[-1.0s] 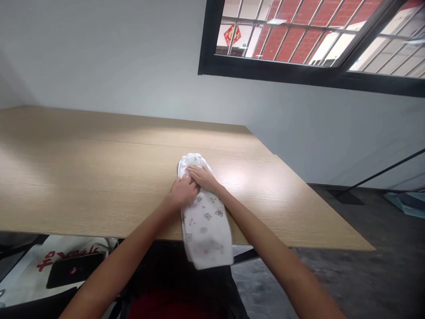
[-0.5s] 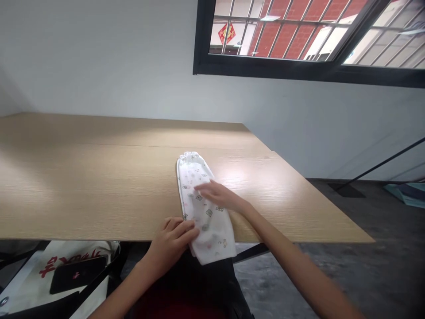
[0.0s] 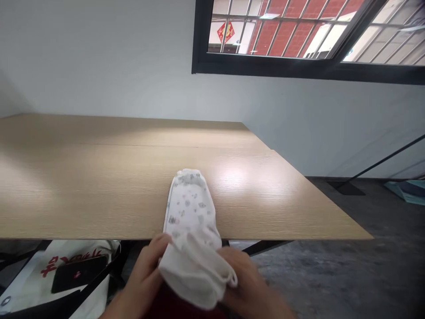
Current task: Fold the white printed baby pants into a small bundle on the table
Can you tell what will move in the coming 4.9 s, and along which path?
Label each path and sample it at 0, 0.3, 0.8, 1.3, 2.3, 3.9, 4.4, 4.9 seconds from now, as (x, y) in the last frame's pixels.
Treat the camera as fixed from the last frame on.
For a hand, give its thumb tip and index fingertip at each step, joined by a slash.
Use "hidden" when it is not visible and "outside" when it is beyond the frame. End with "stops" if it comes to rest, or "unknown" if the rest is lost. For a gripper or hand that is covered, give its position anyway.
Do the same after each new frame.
white printed baby pants: (193, 235) (195, 214) (184, 208) (190, 226) (194, 207) (279, 275) (311, 268) (204, 214)
left hand: (175, 246)/(177, 254) (174, 198)/(175, 205) (195, 179)/(199, 173) (159, 292)/(180, 236) (166, 198)/(168, 186) (294, 312)/(287, 288) (280, 225)/(288, 209) (163, 172)/(166, 175)
right hand: (210, 268)/(209, 266) (207, 205)/(204, 202) (189, 239)/(179, 215) (221, 243)/(201, 239) (228, 227)/(222, 212) unknown

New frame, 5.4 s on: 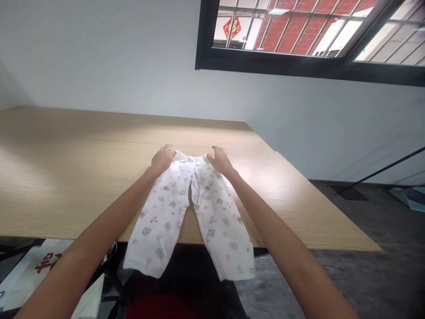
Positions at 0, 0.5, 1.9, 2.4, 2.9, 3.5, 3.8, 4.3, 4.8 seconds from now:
white printed baby pants: (191, 202) (187, 202) (194, 201) (169, 205) (178, 212) (177, 209) (175, 242) (174, 213) (175, 218)
left hand: (176, 150)/(175, 147) (169, 262)/(175, 237) (247, 244)/(247, 244) (150, 218)/(156, 210) unknown
right hand: (209, 153)/(209, 151) (173, 169)/(169, 166) (219, 159)/(215, 160) (168, 165)/(165, 160) (182, 178)/(177, 171) (194, 247)/(180, 220) (194, 275)/(189, 279) (185, 196)/(185, 180) (197, 248)/(181, 219)

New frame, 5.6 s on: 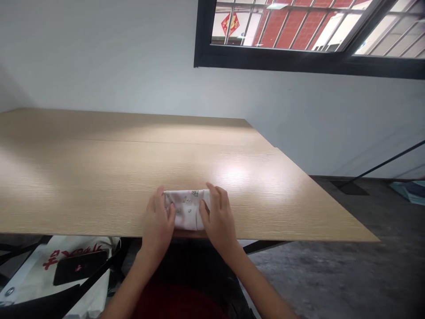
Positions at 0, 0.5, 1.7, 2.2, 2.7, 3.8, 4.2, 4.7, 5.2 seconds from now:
white printed baby pants: (187, 210) (190, 209) (272, 274) (305, 290) (221, 221) (196, 199) (196, 199) (192, 198) (170, 203)
left hand: (176, 200)/(169, 189) (174, 197)/(170, 183) (268, 283)/(251, 271) (272, 278)/(281, 259) (167, 175)/(171, 176) (196, 225)/(197, 207) (261, 247)/(253, 222) (247, 232)/(243, 243) (147, 229)/(148, 228)
right hand: (201, 201)/(203, 187) (219, 233)/(214, 220) unknown

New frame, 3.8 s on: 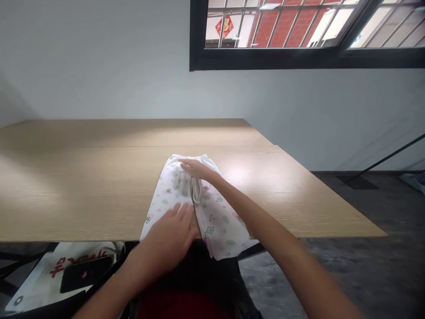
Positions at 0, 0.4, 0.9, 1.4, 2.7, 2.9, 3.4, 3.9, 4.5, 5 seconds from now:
white printed baby pants: (197, 202) (197, 202) (192, 199) (171, 206) (181, 196) (180, 227) (181, 210) (181, 210) (188, 231) (187, 208)
left hand: (197, 226)/(197, 208) (264, 246)/(255, 221) (248, 231)/(245, 243) (149, 233)/(150, 232) (171, 237)/(177, 235) (168, 279)/(173, 283) (177, 171)/(181, 166) (182, 187)/(188, 174) (163, 248)/(180, 236) (173, 197)/(170, 189)
right hand: (184, 163)/(178, 162) (216, 167)/(210, 163) (213, 161)/(207, 160) (169, 164)/(166, 160) (186, 238)/(180, 230) (182, 283)/(186, 282) (189, 179)/(191, 163) (190, 236)/(186, 203) (220, 258)/(200, 233) (197, 192)/(197, 182)

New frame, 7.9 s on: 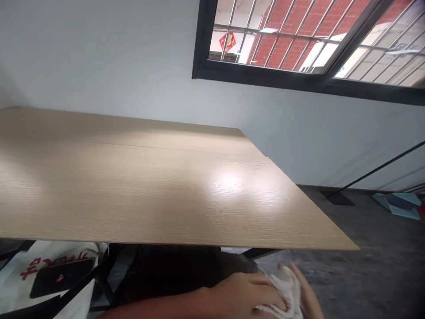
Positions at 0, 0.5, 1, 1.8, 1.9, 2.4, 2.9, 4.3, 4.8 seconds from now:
white printed baby pants: (284, 292) (247, 270) (191, 236) (182, 196) (183, 197) (183, 197) (183, 198) (160, 204) (160, 204)

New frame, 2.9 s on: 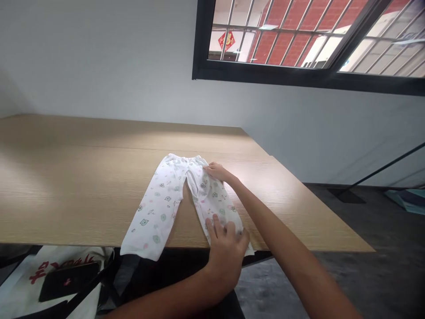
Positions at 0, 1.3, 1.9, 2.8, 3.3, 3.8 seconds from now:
white printed baby pants: (187, 200) (164, 207) (164, 207) (168, 213) (170, 217) (174, 216)
right hand: (205, 169)/(204, 173) (166, 172)/(163, 174) (171, 171)/(168, 164) unknown

